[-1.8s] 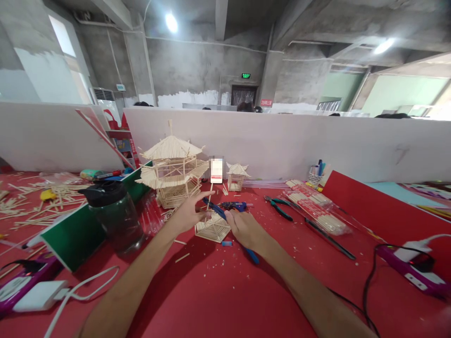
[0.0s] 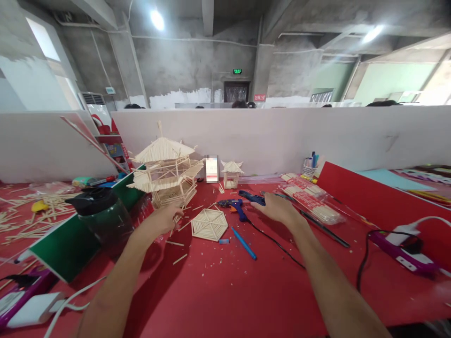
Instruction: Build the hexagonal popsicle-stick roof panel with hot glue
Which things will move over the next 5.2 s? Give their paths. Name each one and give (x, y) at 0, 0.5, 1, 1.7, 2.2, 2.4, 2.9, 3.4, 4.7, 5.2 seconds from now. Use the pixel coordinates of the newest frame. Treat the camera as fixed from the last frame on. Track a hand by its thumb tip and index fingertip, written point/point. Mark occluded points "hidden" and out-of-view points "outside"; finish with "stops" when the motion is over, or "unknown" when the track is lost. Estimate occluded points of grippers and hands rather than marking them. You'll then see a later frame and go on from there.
hexagonal stick roof panel: (209, 224) (209, 224) (209, 224) (209, 218) (211, 217) (211, 218) (211, 219) (212, 220) (216, 217) (215, 217)
blue-handled cutting pliers: (255, 199) (272, 209) stops
short wooden stick: (173, 228) (185, 226) (188, 226) (191, 205) (196, 198) (205, 203) (212, 207) (212, 208) (213, 202) (213, 202)
left hand: (174, 227)/(184, 217) (190, 224)/(188, 219) (193, 225)/(189, 222) (198, 209)/(192, 205) (198, 200)/(199, 194) (205, 205)/(208, 204) (210, 209)/(214, 208) (209, 209)/(216, 207) (209, 206)/(211, 201) (204, 203)/(208, 203)
right hand: (252, 202)/(263, 201) (241, 209)/(245, 204) (220, 218)/(217, 212) (220, 209)/(219, 206) (217, 208)/(220, 212) (214, 210)/(215, 211) (213, 211)/(213, 211) (213, 212)/(213, 210) (223, 206)/(223, 204) (223, 206)/(224, 204)

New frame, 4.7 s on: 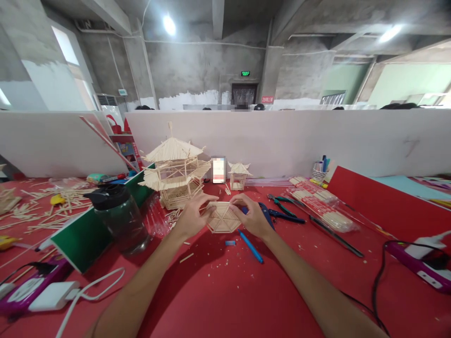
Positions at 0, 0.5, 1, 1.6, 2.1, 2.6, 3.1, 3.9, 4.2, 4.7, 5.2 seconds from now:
hexagonal stick roof panel: (223, 217) (223, 217) (222, 217) (223, 216) (223, 217) (223, 216) (223, 217) (223, 214) (223, 215) (223, 216) (211, 209)
short wooden stick: (221, 202) (221, 202) (221, 202) (222, 202) (223, 202) (222, 202) (223, 203) (218, 258) stops
left hand: (217, 206)/(219, 201) (212, 203)/(216, 202) (212, 202)/(212, 205) (214, 203)/(214, 205) (214, 202)/(214, 205) (209, 204)/(216, 202) (215, 202)/(214, 206) (211, 247)/(212, 250) (210, 246)/(212, 251) (214, 206)/(213, 206) (204, 199)/(202, 203)
right hand: (231, 206)/(231, 205) (231, 207)/(231, 204) (231, 206)/(232, 204) (234, 205)/(233, 203) (233, 205)/(233, 205) (233, 204)/(233, 204) (234, 204)/(233, 204) (234, 203)/(232, 202) (235, 203)/(232, 202) (232, 205)/(230, 205) (232, 234)/(232, 231)

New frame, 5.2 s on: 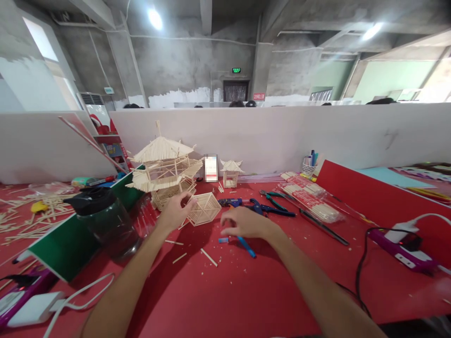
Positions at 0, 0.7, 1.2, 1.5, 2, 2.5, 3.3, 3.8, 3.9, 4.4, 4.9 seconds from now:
blue pen-shaped craft knife: (247, 247) (247, 247) (244, 242) (245, 244) (244, 242) (243, 241) (238, 221) (253, 208) (247, 212) (225, 226) (225, 226)
small translucent blue cap: (223, 240) (228, 219) (228, 220) (228, 222) (231, 224) (231, 223) (230, 201) (222, 212) (221, 214) (212, 225) (212, 225)
blue hot glue gun: (233, 203) (233, 203) (233, 203) (233, 203) (233, 203) (233, 203) (233, 203) (233, 203) (233, 203) (233, 204) (234, 178)
right hand: (224, 233)/(225, 229) (228, 218)/(232, 222) (229, 220)/(229, 224) (229, 227)/(227, 225) (238, 239)/(233, 229) (242, 238)/(232, 229) (231, 208)/(228, 198) (250, 185)/(248, 189) (240, 191)/(239, 195) (235, 207)/(240, 204) (237, 190)/(242, 184)

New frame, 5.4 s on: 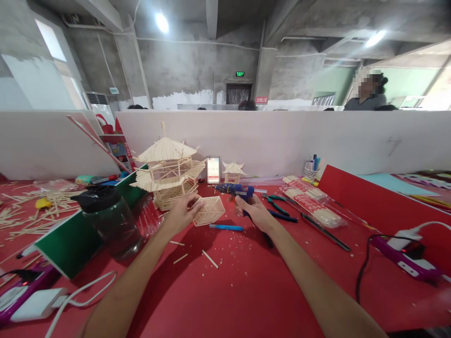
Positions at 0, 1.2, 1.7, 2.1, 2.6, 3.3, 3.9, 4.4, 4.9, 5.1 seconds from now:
blue hot glue gun: (237, 191) (232, 198) (242, 192) (244, 193) (245, 192) (245, 192) (245, 196) (246, 199) (238, 203) (235, 208)
right hand: (236, 197)/(234, 204) (228, 201)/(235, 213) (240, 195)/(244, 207) (242, 194)/(253, 206) (242, 193)/(255, 205) (243, 193)/(249, 206) (243, 197)/(248, 210) (249, 214)/(251, 213) (233, 212)/(243, 217) (233, 213)/(243, 218)

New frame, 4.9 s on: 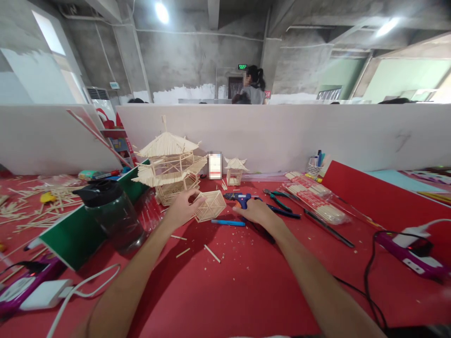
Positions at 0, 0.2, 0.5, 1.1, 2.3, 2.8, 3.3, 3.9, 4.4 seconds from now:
hexagonal stick roof panel: (209, 206) (210, 206) (210, 207) (209, 206) (217, 211) (218, 212) (217, 210) (219, 214) (218, 217)
short wooden stick: (212, 253) (212, 253) (212, 254) (209, 231) (218, 199) (217, 199) (217, 196) hidden hidden
left hand: (205, 197)/(203, 200) (204, 197)/(203, 200) (204, 198)/(203, 201) (205, 198)/(204, 201) (216, 205)/(213, 208) (216, 205)/(213, 207) (211, 201)/(209, 204) (215, 209)/(218, 201) (214, 206)/(216, 206)
right hand: (235, 207)/(245, 212) (235, 208)/(245, 213) (210, 253)/(216, 245) (214, 229)/(207, 229) (224, 200)/(218, 200) (221, 200)/(216, 200) (224, 203)/(224, 190) (222, 204)/(221, 201) (221, 206)/(219, 202)

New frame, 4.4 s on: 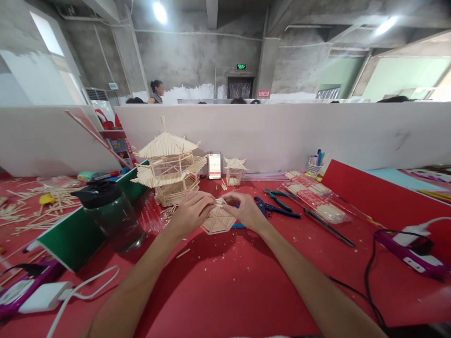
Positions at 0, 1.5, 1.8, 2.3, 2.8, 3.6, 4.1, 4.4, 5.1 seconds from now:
left hand: (214, 206)/(215, 207) (213, 203)/(212, 195) (209, 199)/(210, 199) (206, 197)/(204, 202) (207, 197)/(205, 202) (194, 185)/(195, 192) (217, 203)/(218, 200) (217, 203)/(216, 204) (219, 204)/(220, 206)
right hand: (221, 206)/(219, 202) (224, 205)/(221, 191) (225, 205)/(222, 200) (225, 206)/(221, 200) (225, 206)/(221, 200) (225, 207)/(221, 201) (223, 209)/(222, 198) (222, 211)/(220, 199) (221, 211)/(219, 201)

